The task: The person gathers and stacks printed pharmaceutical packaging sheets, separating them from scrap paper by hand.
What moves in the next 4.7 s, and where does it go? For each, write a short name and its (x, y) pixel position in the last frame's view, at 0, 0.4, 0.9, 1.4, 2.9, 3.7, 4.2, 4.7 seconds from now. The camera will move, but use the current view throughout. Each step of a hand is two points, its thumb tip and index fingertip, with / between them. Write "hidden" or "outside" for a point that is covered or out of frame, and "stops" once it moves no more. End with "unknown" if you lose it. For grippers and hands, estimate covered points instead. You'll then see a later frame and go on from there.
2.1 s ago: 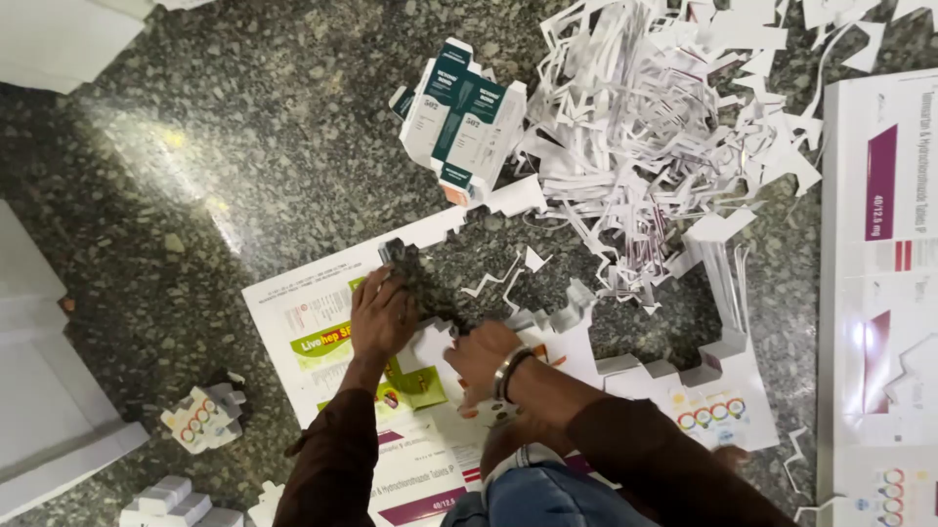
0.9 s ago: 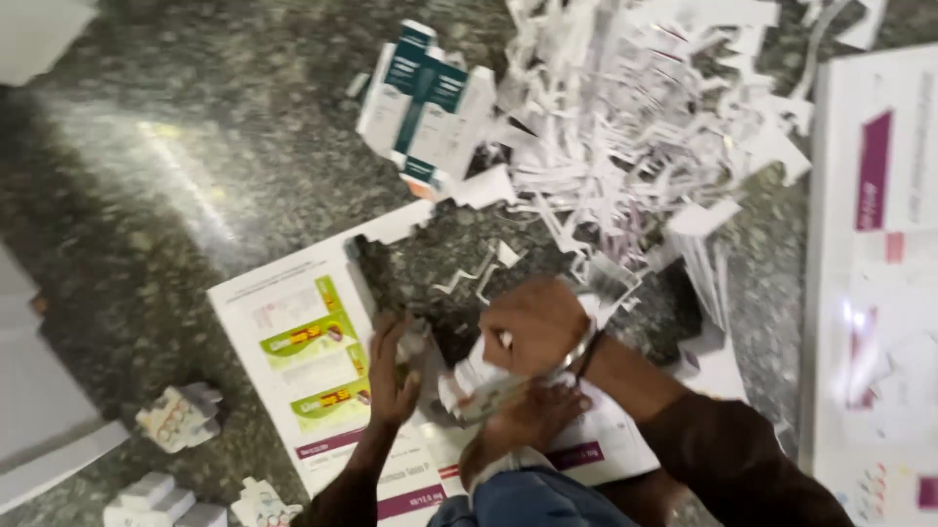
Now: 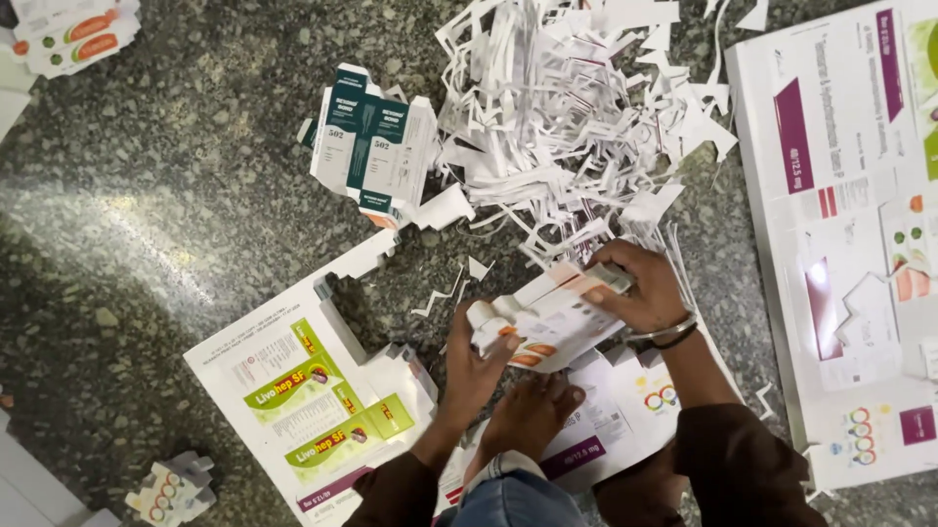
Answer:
stack of orange-and-white carton blanks: (545, 318) (558, 315) (562, 318) (576, 338) (530, 325) (486, 362) (177, 227) (253, 171)
white offcut stack with orange edge: hidden hidden hidden hidden (591, 281) (600, 291) (544, 285) (544, 296)
left hand: (525, 341)/(498, 307) (519, 314)/(502, 293) (612, 332)/(576, 275) (611, 359)/(571, 318) (539, 322)/(522, 296) (478, 383)/(430, 353) (73, 282)/(132, 266) (229, 219)/(196, 230)
right hand: (589, 294)/(596, 267) (634, 272)/(626, 281) (601, 271)/(605, 277) (580, 217)/(585, 232) (601, 281)/(597, 288) (624, 279)/(617, 267) (571, 254)/(581, 278) (543, 280)/(564, 313)

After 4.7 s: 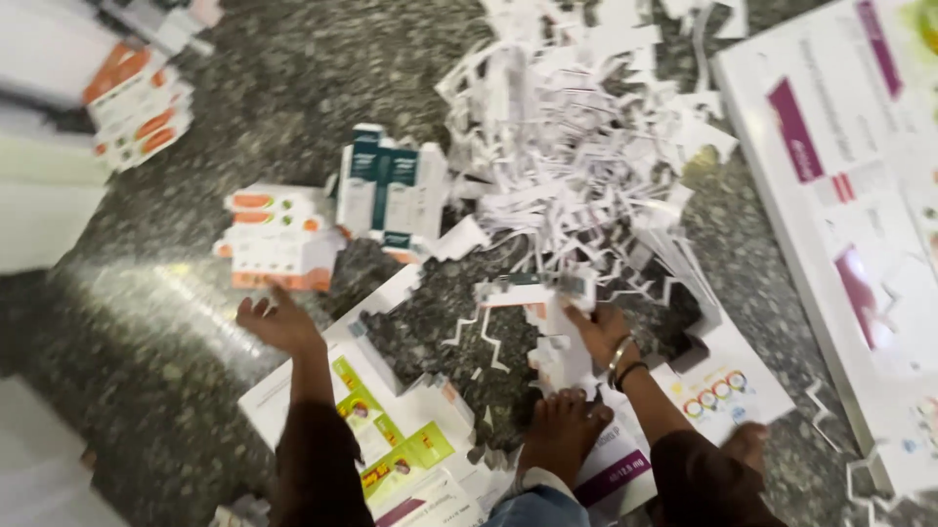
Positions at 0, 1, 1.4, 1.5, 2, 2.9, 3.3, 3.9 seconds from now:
bundle of ring-printed carton blanks: (714, 397) (714, 397) (748, 397) (752, 400) (745, 393) (752, 407) (748, 412) (747, 422)
stack of die-cut printed sheets: (491, 468) (491, 468) (509, 426) (514, 425) (512, 424) (523, 411) (528, 403) (534, 397)
left hand: (274, 286)/(248, 299) (730, 386)/(724, 355) (728, 373)/(718, 358) (735, 383)/(726, 364) (732, 371)/(716, 333) (779, 373)/(754, 369) (773, 389)/(767, 372) (776, 395)/(754, 394)
right hand: (566, 300)/(594, 330) (773, 374)/(781, 366) (808, 357)/(804, 360) (803, 343)/(806, 342) (792, 350)/(795, 354) (798, 346)/(792, 394) (793, 347)/(778, 387) (780, 354)/(774, 394)

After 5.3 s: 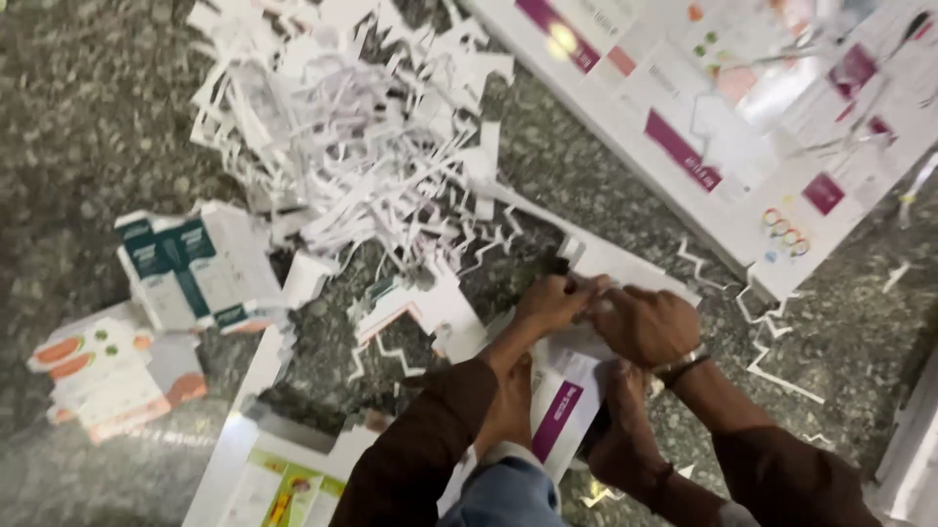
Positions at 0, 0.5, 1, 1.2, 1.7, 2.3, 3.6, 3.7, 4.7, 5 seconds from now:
bundle of ring-printed carton blanks: (604, 305) (601, 299) (615, 285) (517, 311) (197, 302) (177, 310) stops
bundle of ring-printed carton blanks: hidden hidden hidden hidden (580, 326) (580, 326) (603, 343) (596, 332) (592, 349) (584, 339)
stack of die-cut printed sheets: (403, 446) (406, 453) (394, 499) (394, 499) (394, 499) (394, 499) (377, 473) stops
left hand: (604, 282)/(579, 314) (598, 279)/(575, 297) (589, 307)/(573, 266) (479, 307)/(466, 289) (191, 333)/(162, 358) (570, 325)/(555, 298) (601, 322)/(592, 310) (600, 315)/(575, 294) (590, 320)/(589, 304) (588, 309)/(593, 304)
right hand: (595, 324)/(603, 304) (611, 317)/(627, 320) (667, 267)/(666, 258) (580, 254)/(561, 261) (537, 266)/(538, 256) (606, 298)/(610, 267) (616, 266)/(632, 300) (620, 262)/(631, 296) (615, 266)/(618, 286) (605, 306)/(619, 306)

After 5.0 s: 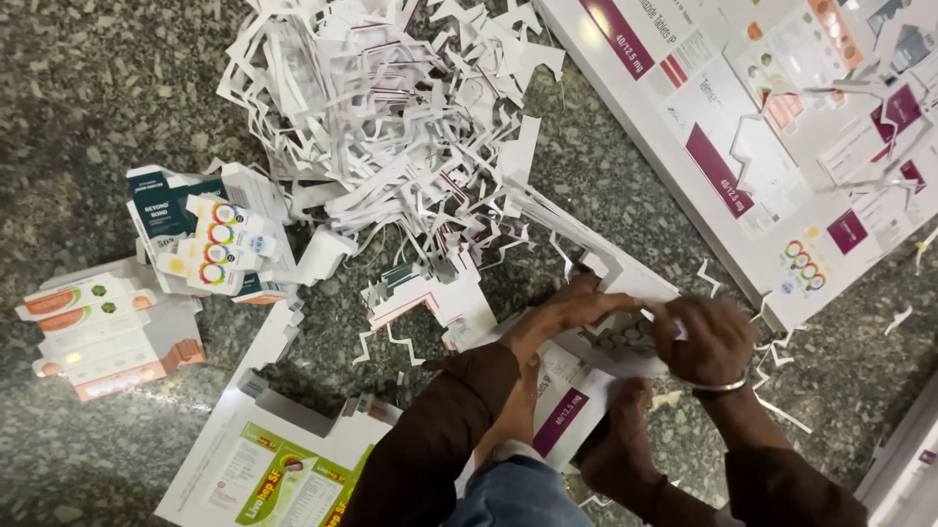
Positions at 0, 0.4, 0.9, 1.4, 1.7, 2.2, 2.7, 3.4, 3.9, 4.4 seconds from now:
bundle of ring-printed carton blanks: (623, 332) (616, 330) (622, 323) (621, 310) (618, 313) (629, 305) (731, 303) (405, 290) (184, 260) (175, 257)
stack of die-cut printed sheets: (403, 432) (400, 436) (403, 435) (413, 429) (416, 429) (424, 430) (414, 430) outside stops
left hand: (630, 303)/(630, 299) (633, 303)/(624, 294) (633, 285)/(602, 304) (628, 292)/(586, 308) (628, 293)/(594, 302) (629, 288)/(583, 306) (628, 286)/(588, 298) (358, 291)/(361, 277) (153, 288)/(103, 319) (598, 326)/(563, 290)
right hand: (659, 301)/(671, 303) (628, 343)/(645, 331) (628, 334)/(641, 327) (625, 324)/(643, 324) (622, 300)/(635, 299) (649, 307)/(662, 323) (743, 302)/(746, 305) (607, 280)/(597, 280) (613, 282)/(620, 273) (644, 260)/(653, 285)

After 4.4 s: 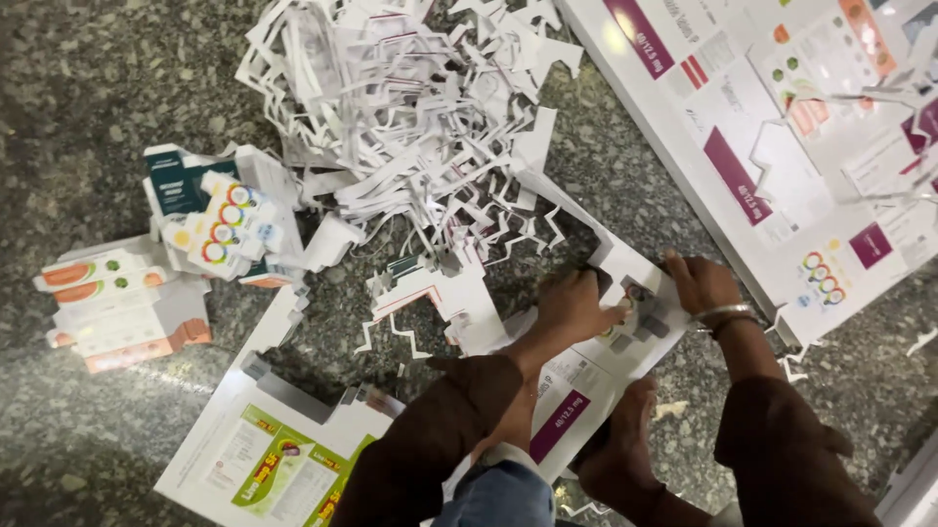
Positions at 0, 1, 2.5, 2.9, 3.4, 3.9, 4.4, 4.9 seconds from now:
bundle of ring-printed carton blanks: (623, 312) (631, 337) (633, 338) (627, 318) (597, 332) (635, 309) (208, 217) (210, 223)
stack of die-cut printed sheets: (403, 432) (398, 394) (401, 400) (398, 400) (400, 409) (397, 444) stops
left hand: (624, 315)/(589, 279) (629, 299)/(626, 293) (637, 315)/(631, 303) (633, 293)/(635, 284) (625, 263)/(605, 256) (599, 309)/(598, 300) (179, 246)/(148, 236) (529, 301)/(523, 267)
right hand: (670, 254)/(676, 280) (680, 281)/(684, 308) (674, 264)/(666, 288) (643, 312)/(662, 299) (600, 350)/(608, 340) (673, 308)/(673, 301) (647, 299)/(669, 264) (642, 308)/(661, 270)

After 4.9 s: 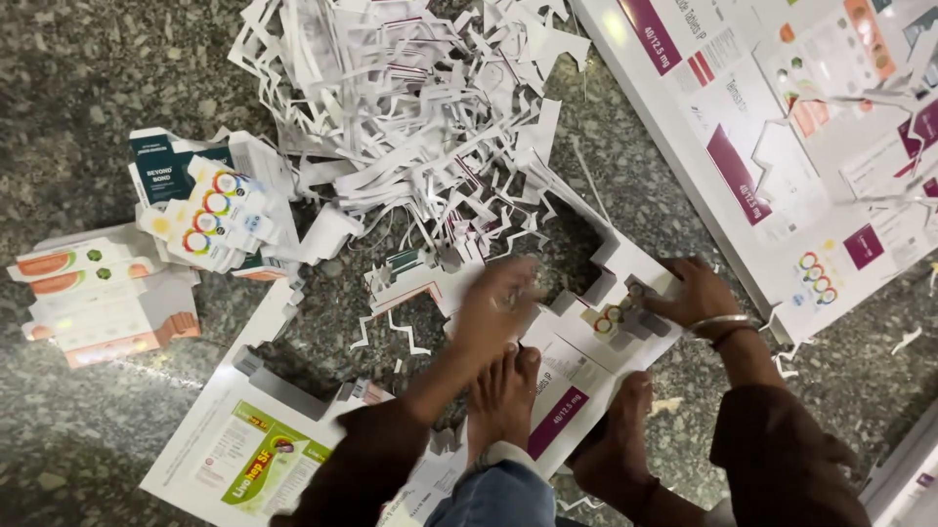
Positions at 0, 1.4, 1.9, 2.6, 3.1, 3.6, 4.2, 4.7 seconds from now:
bundle of ring-printed carton blanks: (614, 316) (618, 326) (619, 323) (619, 324) (624, 315) (616, 314) (635, 304) (185, 285)
stack of die-cut printed sheets: (418, 439) (392, 410) (400, 412) (404, 413) (411, 416) (403, 415) (431, 448) (431, 448)
left hand: (538, 295)/(532, 261) (632, 311)/(621, 269) (662, 283)/(609, 260) (658, 278)/(625, 258) (657, 264)/(617, 257) (624, 298)/(599, 228) (584, 272)/(599, 257) (121, 343)/(101, 325)
right hand: (644, 303)/(662, 267) (644, 312)/(653, 301) (634, 310)/(638, 308) (639, 321)/(645, 317) (633, 326)/(632, 332) (601, 339)/(599, 315) (684, 297)/(681, 274) (580, 280)/(560, 236)

